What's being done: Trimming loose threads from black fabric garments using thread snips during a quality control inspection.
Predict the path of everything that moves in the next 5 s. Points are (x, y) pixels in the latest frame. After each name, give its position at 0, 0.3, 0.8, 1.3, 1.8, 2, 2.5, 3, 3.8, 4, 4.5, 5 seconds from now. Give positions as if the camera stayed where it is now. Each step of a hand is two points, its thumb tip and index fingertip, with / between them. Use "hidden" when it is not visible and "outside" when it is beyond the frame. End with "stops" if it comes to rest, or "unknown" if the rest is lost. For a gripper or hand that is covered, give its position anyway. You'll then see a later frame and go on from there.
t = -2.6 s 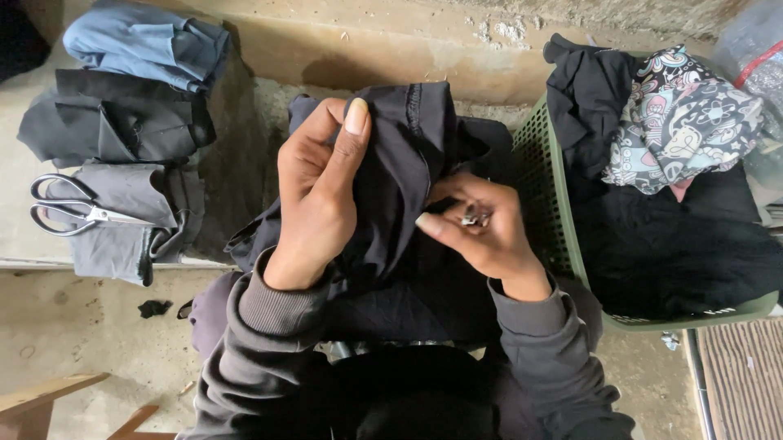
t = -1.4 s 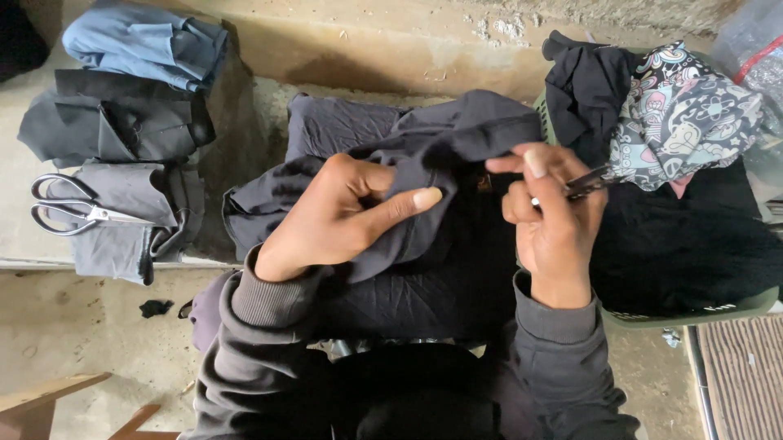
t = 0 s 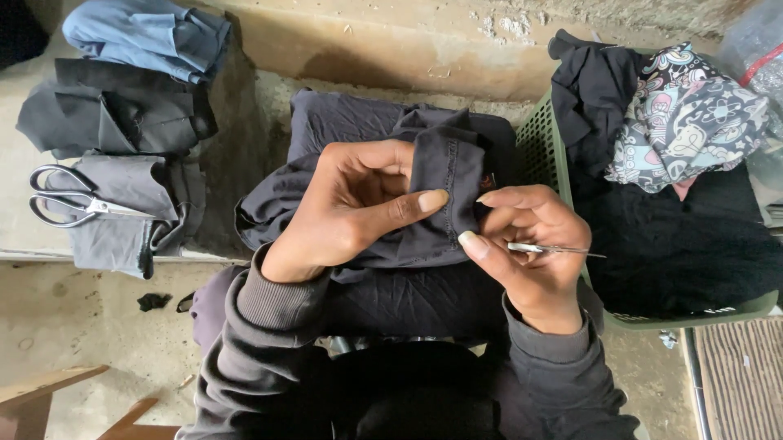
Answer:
dark charcoal garment: (431, 171) (446, 178) (419, 148) (413, 147) (369, 161) (447, 158) (398, 161) (389, 216) (363, 176) (364, 163) (367, 89) (367, 91)
small metal thread snips: (548, 249) (558, 244) (585, 248) (589, 243) (608, 231) (615, 232) (602, 221) (538, 225) (514, 237) (519, 239) (550, 197) (529, 212)
left hand: (443, 201)/(455, 187) (456, 210)/(467, 184) (468, 235)/(485, 183) (467, 225)/(485, 171) (484, 229)/(476, 150) (488, 215)/(457, 190) (446, 200)/(441, 196) (429, 188)/(435, 167) (395, 189)/(414, 184) (401, 185)/(401, 180) (455, 180)/(411, 132) (470, 177)/(434, 123)
right hand: (465, 234)/(485, 205) (489, 227)/(497, 198) (510, 218)/(517, 211) (524, 216)/(525, 192) (528, 192)/(542, 190) (537, 189)/(547, 181) (523, 182)/(533, 172) (481, 194)/(489, 181) (444, 204)/(463, 187) (445, 216)/(462, 193) (581, 216)/(518, 155) (545, 200)/(524, 206)

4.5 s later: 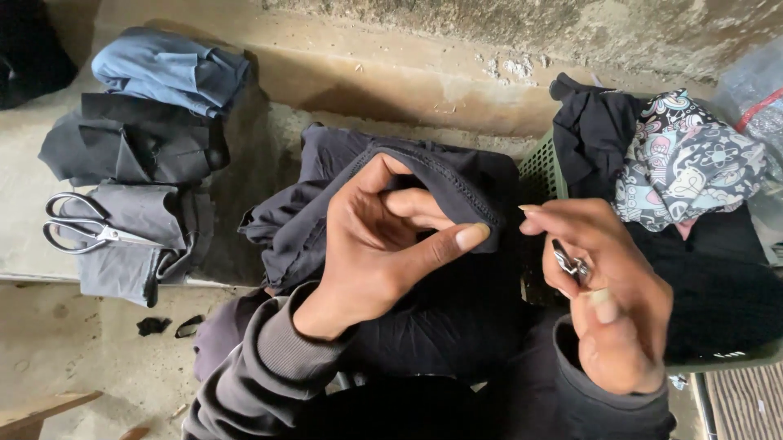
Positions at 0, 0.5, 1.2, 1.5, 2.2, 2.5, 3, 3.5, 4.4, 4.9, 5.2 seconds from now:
dark charcoal garment: (391, 148) (392, 150) (390, 178) (390, 179) (394, 182) (394, 183) (398, 179) (396, 181) (394, 177) (393, 174) (391, 183)
small metal thread snips: (570, 263) (546, 269) (548, 262) (548, 261) (546, 257) (545, 260) (536, 261) (533, 258) (533, 258) (534, 257) (535, 250)
left hand: (475, 240)/(433, 190) (490, 240)/(456, 183) (504, 253)/(461, 201) (504, 253)/(461, 206) (502, 250)/(457, 210) (502, 256)/(458, 206) (499, 256)/(466, 207) (497, 256)/(461, 206) (503, 258)/(464, 194) (504, 253)/(465, 197) (506, 248)/(461, 206)
right hand: (604, 291)/(537, 213) (562, 260)/(540, 260) (567, 250)/(546, 268) (565, 246)/(546, 261) (562, 241)/(541, 259) (559, 246)/(542, 260) (549, 250)/(537, 268) (546, 245)/(535, 258) (547, 243)/(538, 264) (549, 241)/(540, 267) (547, 235)/(538, 256)

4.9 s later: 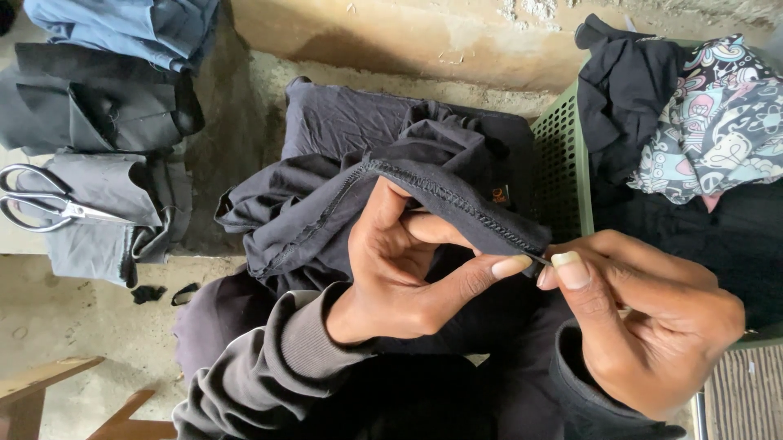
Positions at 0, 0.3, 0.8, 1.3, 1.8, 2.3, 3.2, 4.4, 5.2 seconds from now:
dark charcoal garment: (377, 167) (374, 178) (379, 181) (383, 180) (380, 138) (368, 148) (371, 156) (373, 161) (377, 163)
small metal thread snips: (548, 263) (549, 256) (553, 255) (554, 255) (560, 264) (562, 262) (558, 250) (556, 244) (554, 242)
left hand: (513, 265)/(466, 197) (516, 257)/(462, 208) (512, 255)/(464, 213) (511, 252)/(473, 217) (521, 244)/(492, 163) (512, 243)/(485, 164) (511, 233)/(479, 184) stops
right hand: (568, 247)/(554, 274) (566, 240)/(553, 261) (568, 239)/(551, 255) (569, 240)/(553, 259) (581, 256)/(566, 272) (586, 252)/(565, 286) (578, 230)/(561, 259) (575, 222)/(562, 257) (571, 222)/(561, 247)

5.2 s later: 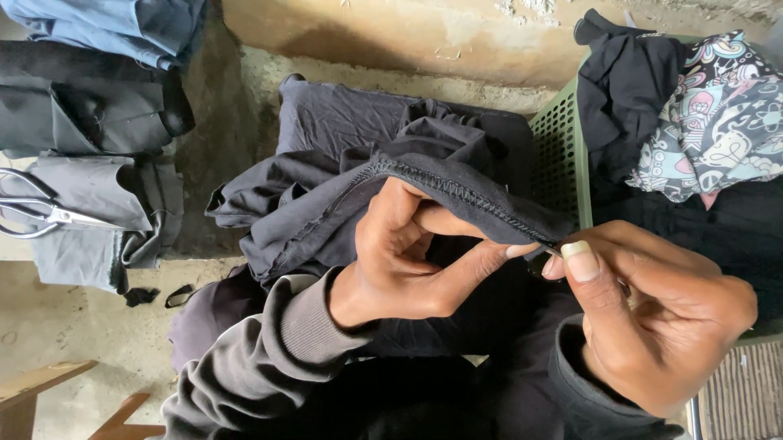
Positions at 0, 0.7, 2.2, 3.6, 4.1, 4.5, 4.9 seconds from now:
left hand: (513, 242)/(479, 199) (516, 243)/(483, 204) (507, 238)/(484, 222) (520, 238)/(481, 210) stops

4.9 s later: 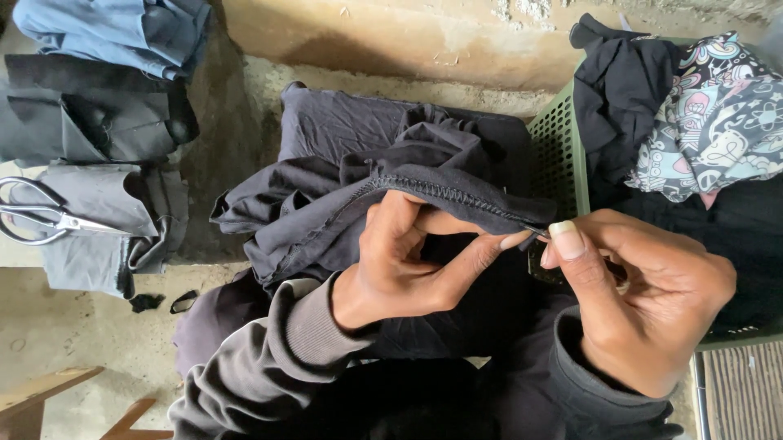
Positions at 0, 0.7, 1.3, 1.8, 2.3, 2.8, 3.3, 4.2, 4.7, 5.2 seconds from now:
dark charcoal garment: (377, 180) (371, 170) stops
small metal thread snips: (553, 240) (577, 260) (596, 246) (620, 255) (582, 281) (578, 262) (579, 260) (577, 252) (572, 256) (616, 255)
left hand: (503, 234)/(472, 210) (507, 237)/(465, 190) (517, 264)/(487, 204) (513, 258)/(490, 203) (519, 264)/(489, 207) (522, 270)/(494, 212) (525, 270)/(492, 210) (527, 265)/(492, 206) (519, 264)/(482, 201) (514, 260)/(482, 212)
right hand: (563, 217)/(551, 253) (566, 238)/(551, 241) (550, 229)/(557, 235) (563, 242)/(573, 240) (574, 292)/(601, 238) (571, 272)/(599, 236) (574, 270)/(592, 228) (569, 261)/(589, 229) (564, 273)/(592, 230) (618, 270)/(626, 211)

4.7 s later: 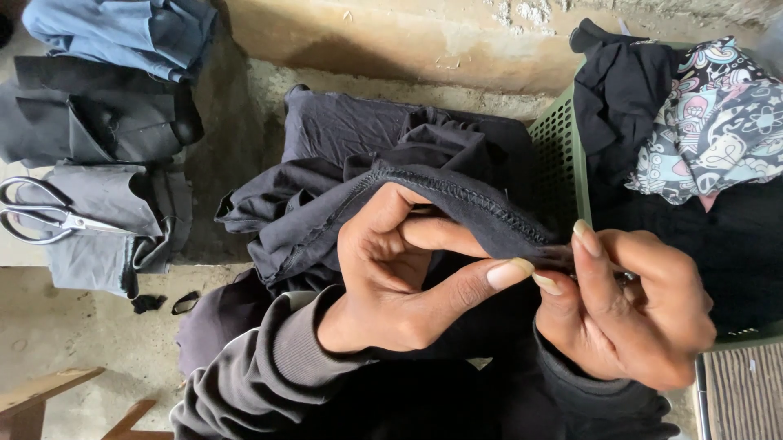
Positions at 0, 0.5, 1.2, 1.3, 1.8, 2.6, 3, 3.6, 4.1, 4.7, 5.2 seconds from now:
dark charcoal garment: (373, 177) (369, 175) (382, 184) (380, 181) (376, 180) (387, 191) (387, 198) stops
small metal thread snips: (569, 259) (612, 258) (606, 259) (621, 275) (589, 285) (577, 277) (574, 270) (571, 268) (565, 264) (564, 264) (559, 254)
left hand: (516, 267)/(480, 204) (511, 262)/(480, 215) (518, 267)/(494, 223) (519, 268)/(485, 220) (518, 262)/(483, 218) (518, 260)/(488, 222) (510, 255)/(482, 233) (509, 256)/(485, 233) (511, 258)/(485, 235) (509, 254)/(483, 227) (505, 252)/(487, 224)
right hand: (561, 276)/(589, 234) (614, 273)/(622, 215) (537, 259)/(581, 221) (613, 309)/(610, 222) (615, 275)/(578, 278) (601, 261)/(575, 287) (593, 255)/(576, 284) (588, 248)/(578, 280) (578, 240)/(578, 286) (578, 244)/(578, 290) (567, 234)/(575, 282)

